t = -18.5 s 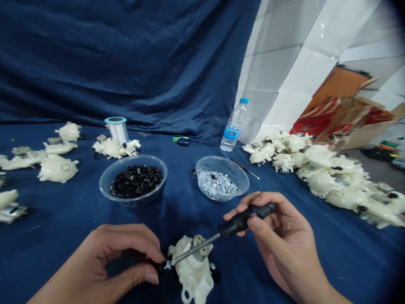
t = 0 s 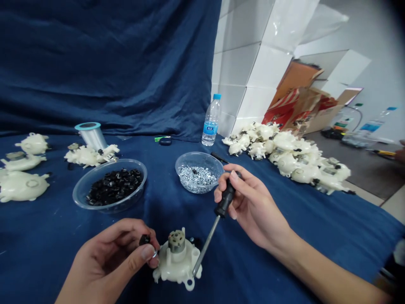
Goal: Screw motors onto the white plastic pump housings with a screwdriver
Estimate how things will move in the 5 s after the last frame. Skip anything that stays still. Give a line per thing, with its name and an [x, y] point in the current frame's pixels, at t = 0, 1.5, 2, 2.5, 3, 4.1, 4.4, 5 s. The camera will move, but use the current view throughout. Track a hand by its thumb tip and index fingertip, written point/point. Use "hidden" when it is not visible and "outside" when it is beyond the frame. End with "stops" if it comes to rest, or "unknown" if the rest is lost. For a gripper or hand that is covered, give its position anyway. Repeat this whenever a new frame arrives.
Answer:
black-handled screwdriver: [221, 210] [188, 212] [193, 232] [196, 221] [183, 234] [179, 225] [178, 225] [179, 228]
white pump housing with motor: [177, 258] [171, 249] [176, 252] [172, 243] [161, 242] [162, 251] stops
small black plastic clip: [146, 241] [132, 239] [140, 249] [140, 253] [142, 253] [148, 261] [149, 258] [146, 276]
small silver screw: [154, 253] hidden hidden [149, 257] hidden [148, 261] [148, 264] [142, 285]
left hand: [155, 237]/[148, 234] [148, 236]/[141, 232] [148, 253]/[146, 244] [145, 262]/[141, 247] [152, 258]/[145, 244] [154, 250]/[152, 257] [154, 255]/[155, 264] [140, 269]/[138, 292]
right hand: [228, 171]/[225, 170] [177, 246]/[163, 229] [199, 243]/[164, 250] [177, 257]/[158, 243] [156, 258]/[149, 258] [157, 261]/[148, 264] [158, 261]/[147, 266] [150, 282]/[144, 288]

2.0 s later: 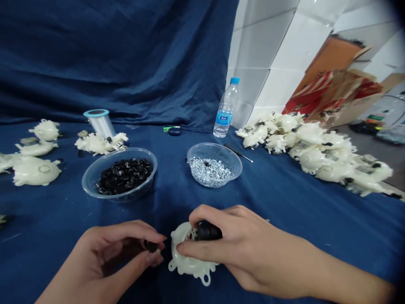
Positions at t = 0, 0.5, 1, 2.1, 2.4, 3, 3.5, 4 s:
black-handled screwdriver: [210, 231] [217, 222] [201, 235] [195, 223] [195, 224] [195, 227] [192, 219] [192, 217]
white pump housing with motor: [192, 253] [189, 246] [176, 243] [177, 253] [177, 255] [177, 253] stops
small black plastic clip: [151, 246] [151, 249] [154, 252] [159, 258] [161, 255] [158, 275] [160, 278] [160, 278]
small silver screw: hidden [162, 258] hidden [162, 265] [162, 269] [155, 292] [156, 284] [157, 281]
left hand: [160, 251]/[157, 240] [156, 260]/[152, 243] [166, 259]/[158, 243] [166, 247]/[163, 254] [166, 252]/[167, 262] [151, 267]/[149, 292] [155, 267]/[149, 293] [149, 272]/[147, 296]
right hand: [217, 245]/[177, 249] [196, 263]/[173, 244] [171, 262]/[162, 260] [171, 263]/[161, 265] [172, 263]/[160, 268] [163, 285]/[157, 291] [159, 280]/[159, 284] [158, 278]/[165, 284]

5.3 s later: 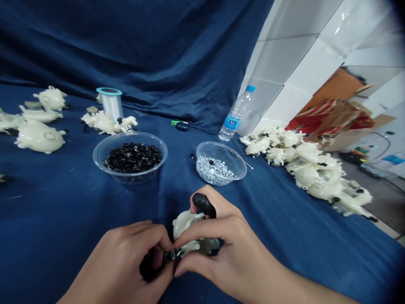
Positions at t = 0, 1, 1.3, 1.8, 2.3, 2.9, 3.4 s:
black-handled screwdriver: [205, 206] [202, 236] [216, 228] [204, 235] [204, 236] [204, 232] [201, 233]
white pump housing with motor: [192, 232] [187, 230] [189, 228] [185, 229] [183, 228] stops
small black plastic clip: [170, 256] [168, 247] [169, 247] [169, 254] stops
small silver screw: [177, 253] [184, 262] [186, 265] hidden hidden hidden hidden
left hand: [164, 253]/[161, 270] [161, 246]/[158, 259] [163, 244]/[163, 256] [163, 248]/[159, 264] [162, 246]/[158, 264] stops
right hand: [172, 261]/[168, 253] [200, 258]/[213, 280] [190, 265]/[195, 270] [188, 243]/[175, 254] [188, 238]/[182, 232] [184, 245]/[175, 252] [182, 245]/[176, 253]

